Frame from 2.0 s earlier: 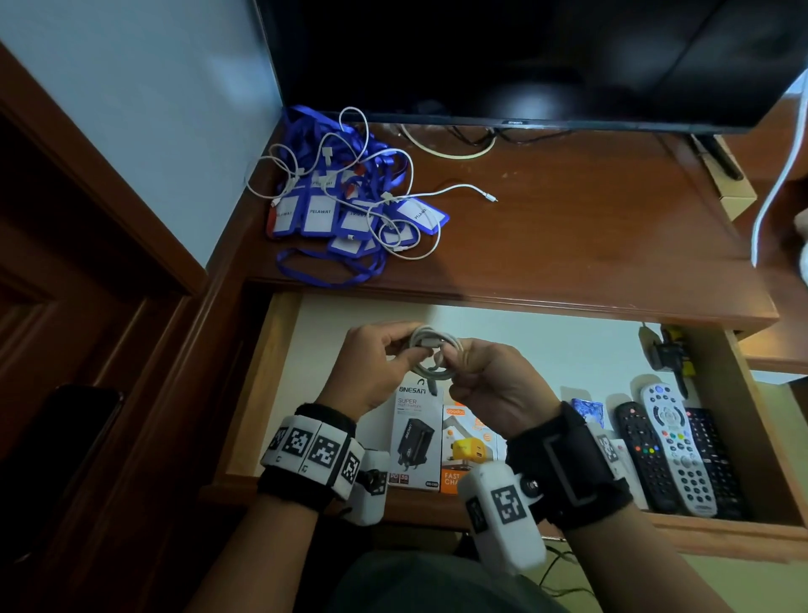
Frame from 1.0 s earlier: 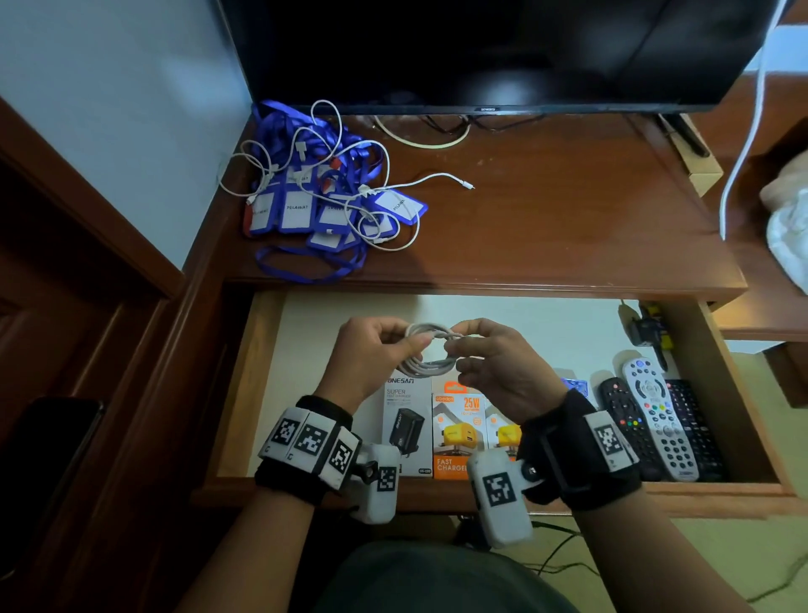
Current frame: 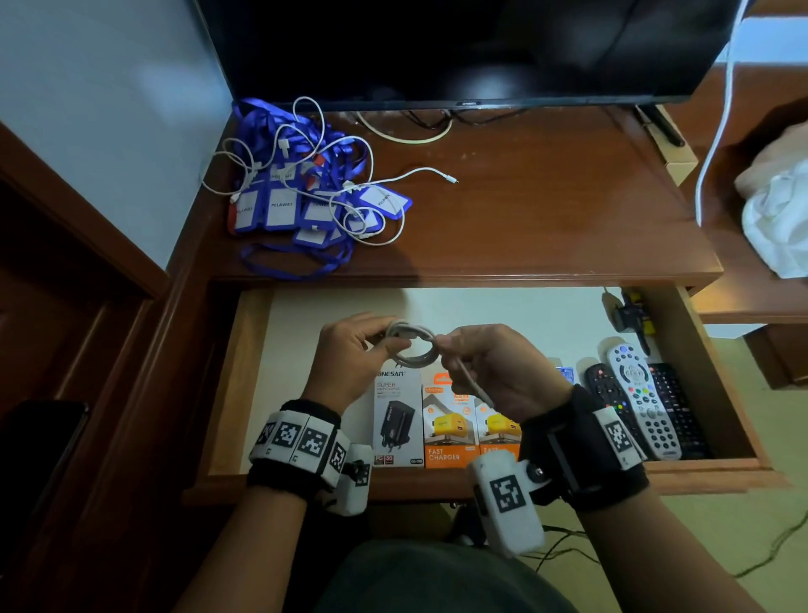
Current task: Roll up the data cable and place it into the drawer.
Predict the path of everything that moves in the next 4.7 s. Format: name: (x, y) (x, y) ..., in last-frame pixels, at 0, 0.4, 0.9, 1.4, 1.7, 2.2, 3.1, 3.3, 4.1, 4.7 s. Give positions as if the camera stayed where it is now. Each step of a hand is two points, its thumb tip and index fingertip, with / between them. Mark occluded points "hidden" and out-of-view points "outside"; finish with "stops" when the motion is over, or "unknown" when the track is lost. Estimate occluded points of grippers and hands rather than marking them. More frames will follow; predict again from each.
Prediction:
white data cable: (412, 344) (409, 330) (422, 320) (428, 342) (410, 336) (380, 329) (397, 338) (392, 336) (379, 352) (281, 336)
left hand: (408, 342)/(409, 320) (406, 328)/(404, 311) (416, 317)/(421, 314) (421, 332)/(425, 331) (403, 327)/(408, 332) (377, 319)/(385, 320) (392, 324)/(393, 324) (386, 322)/(385, 320) (371, 345)/(381, 341) (305, 330)/(308, 330)
right hand: (436, 342)/(453, 354) (435, 339)/(449, 360) (440, 320)/(443, 329) (441, 348)/(448, 319) (428, 338)/(434, 319) (402, 339)/(413, 327) (410, 344)/(407, 348) (409, 343)/(404, 338) (400, 360)/(398, 357) (326, 324)/(337, 324)

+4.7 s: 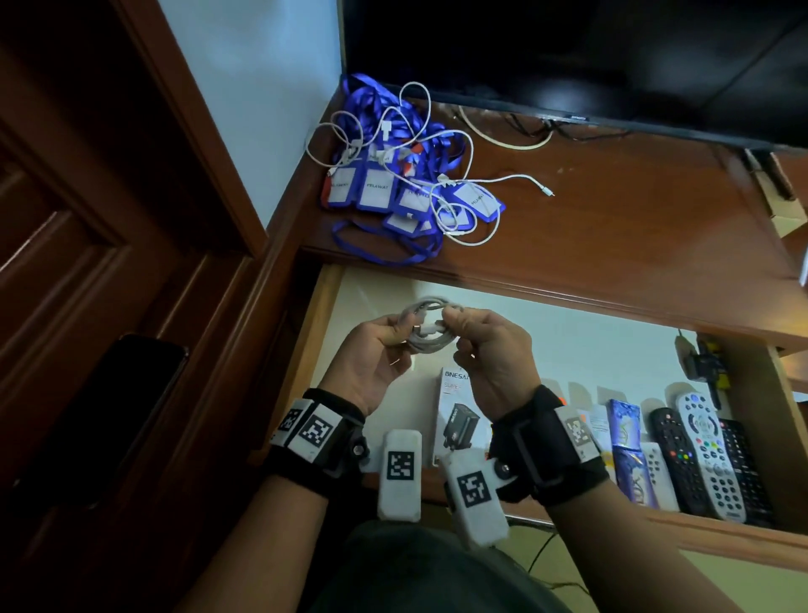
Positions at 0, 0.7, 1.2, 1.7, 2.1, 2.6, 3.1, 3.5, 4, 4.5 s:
white data cable: (431, 324) (368, 335) (348, 369) (330, 399) (317, 420) stops
white data cable: (443, 177) (443, 177) (443, 177) (447, 192) (464, 239) (524, 216) (609, 109) outside (669, 57) (519, 146)
left hand: (417, 318)/(425, 320) (374, 333)/(361, 337) (335, 415)/(338, 418) (356, 413)/(332, 406) (423, 280)/(405, 234) (465, 188)/(459, 194) (505, 97)/(480, 106) outside (512, 39)/(521, 69) (364, 38)/(366, 29)
right hand: (442, 317)/(453, 319) (421, 280)/(422, 287) (423, 253)/(436, 220) (449, 221)/(451, 239) (476, 273)/(485, 277) (567, 252)/(588, 252) (757, 118)/(786, 131) outside outside (633, 242)/(630, 244)

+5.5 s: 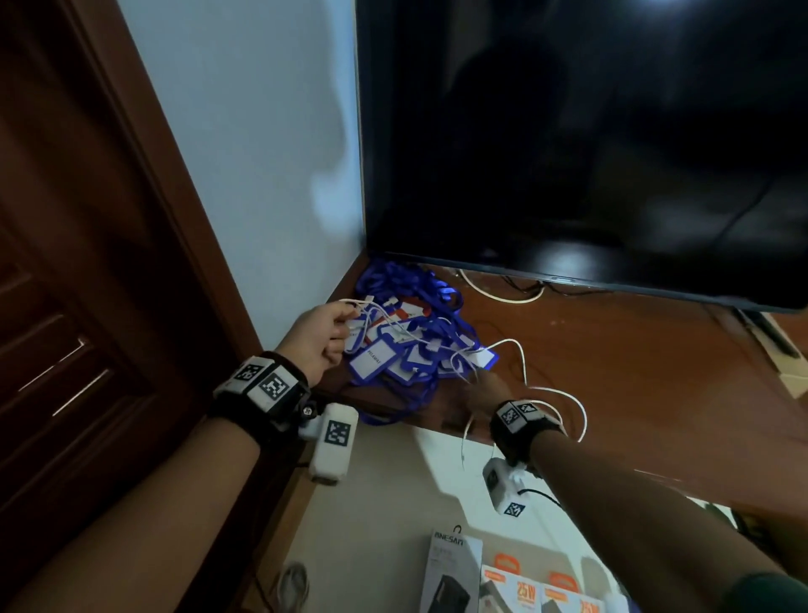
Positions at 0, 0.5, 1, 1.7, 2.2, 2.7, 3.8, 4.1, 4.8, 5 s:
white data cable: (423, 341) (452, 263) (458, 291) (446, 280) (523, 383) (534, 439) (491, 439) (454, 501) (486, 455) (484, 459)
left hand: (351, 308)/(356, 315) (377, 307)/(383, 315) (375, 319)/(380, 328) (353, 335)/(359, 348) (394, 361)/(400, 384) (423, 392)/(426, 415) (370, 380)/(388, 401) (414, 387)/(436, 404) (466, 412)/(498, 450) (472, 417)/(498, 457)
right hand: (464, 386)/(467, 389) (505, 320)/(499, 321) (485, 350)/(485, 349) (485, 331)/(481, 320) (547, 476)/(530, 458) (626, 489)/(654, 463) (527, 483)/(547, 490) (476, 513)/(491, 518) (514, 429)/(532, 454) (513, 433)/(531, 458)

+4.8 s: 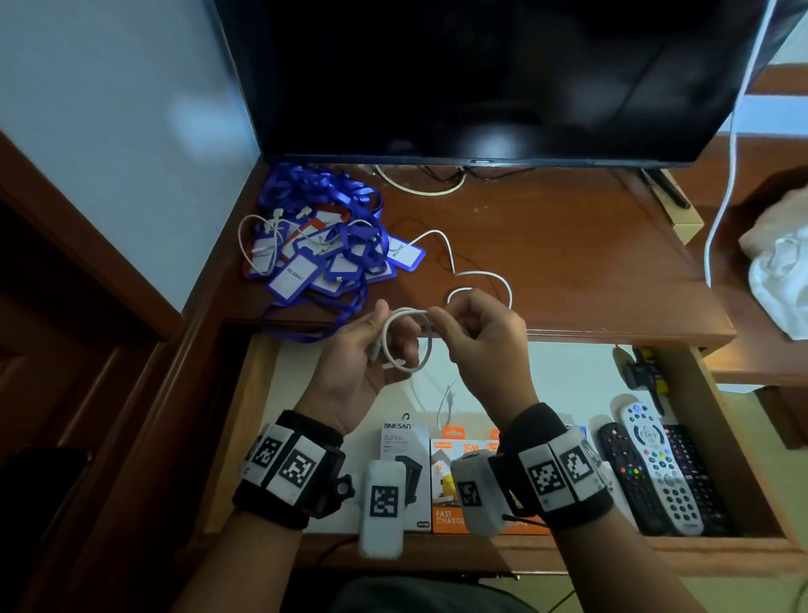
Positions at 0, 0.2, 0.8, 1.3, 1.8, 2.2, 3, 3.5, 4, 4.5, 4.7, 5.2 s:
white data cable: (407, 340) (405, 344) (392, 353) (375, 319) (391, 351) (415, 360) (389, 317) (353, 319) (412, 361) (427, 359) (398, 321) (369, 309)
left hand: (381, 302)/(418, 332) (389, 307)/(417, 338) (386, 322)/(396, 343) (336, 299)/(343, 314) (375, 304)/(387, 328) (404, 326)/(424, 350) (346, 286)/(346, 311) (314, 276)/(334, 299) (400, 325)/(417, 358) (406, 322)/(415, 362) (365, 291)/(364, 333) (332, 278)/(342, 308)
right hand: (432, 309)/(450, 329) (431, 313)/(450, 333) (432, 325)/(448, 345) (450, 350)/(465, 360) (383, 401)/(388, 405) (409, 348)/(427, 354) (418, 360)/(430, 365) (367, 379)/(377, 383) (418, 330)/(435, 329) (423, 332)/(412, 350) (428, 342)/(433, 357) (423, 383)/(430, 392)

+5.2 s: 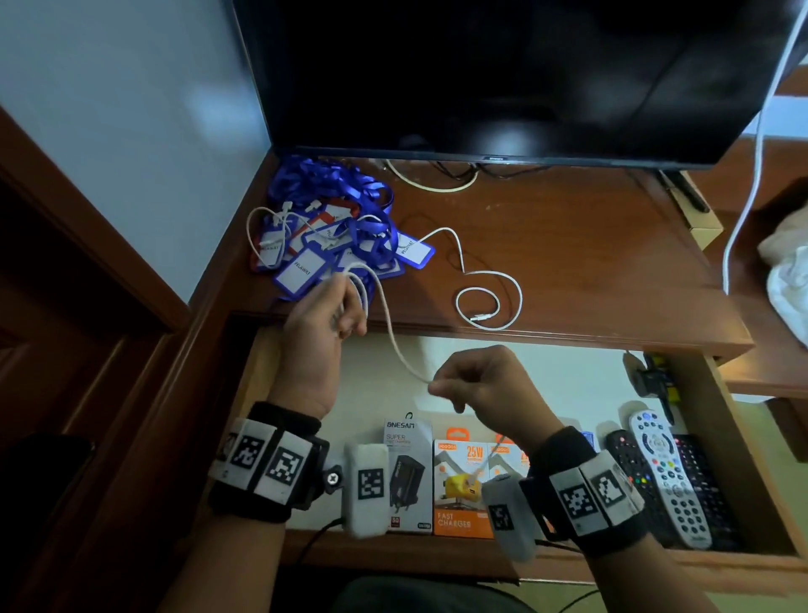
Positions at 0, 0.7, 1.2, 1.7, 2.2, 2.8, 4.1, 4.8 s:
white data cable: (377, 307) (428, 346) (402, 324) (368, 310) (408, 333) (423, 382) (435, 367) (440, 379)
left hand: (340, 274)/(350, 306) (422, 320)/(425, 354) (386, 302)/(387, 318) (334, 281)/(342, 313) (396, 312)/(408, 344) (431, 339)/(430, 369) (424, 360)/(429, 341) (425, 367)/(436, 348)
right hand: (430, 385)/(438, 395) (466, 298)/(456, 321) (446, 345)/(466, 354) (419, 392)/(435, 400) (407, 356)/(402, 369) (421, 352)/(421, 349) (453, 344)/(450, 349) (457, 355)/(446, 359)

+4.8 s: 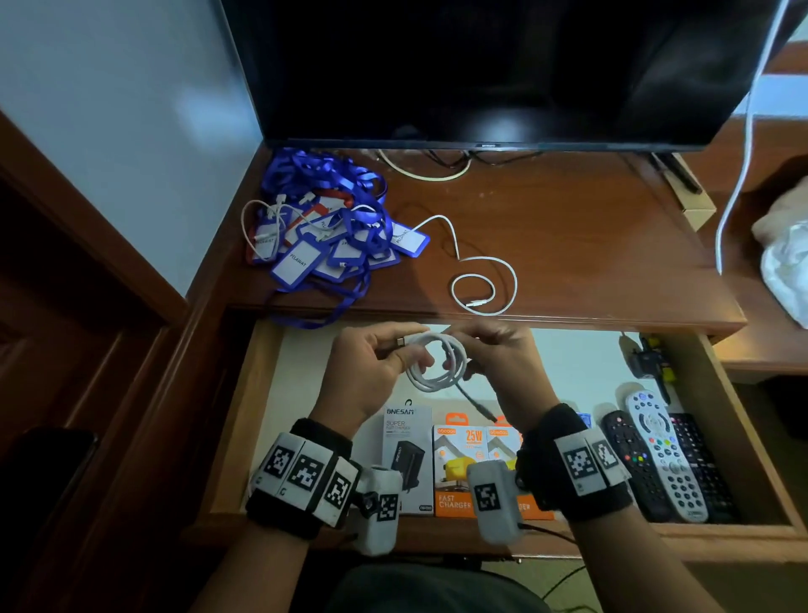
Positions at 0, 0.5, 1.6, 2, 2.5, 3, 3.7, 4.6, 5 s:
left hand: (421, 349)/(431, 330) (418, 347)/(420, 330) (411, 350)/(410, 332) (413, 350)/(414, 331) (405, 353)/(406, 333) (410, 339)/(414, 325) stops
right hand: (452, 337)/(441, 341) (437, 362)/(436, 356) (438, 362)/(451, 345) (447, 359)/(471, 371) (444, 348)/(462, 363) (435, 337)/(445, 347) (435, 348)/(435, 350) (437, 357)/(453, 348) (442, 362)/(454, 324)

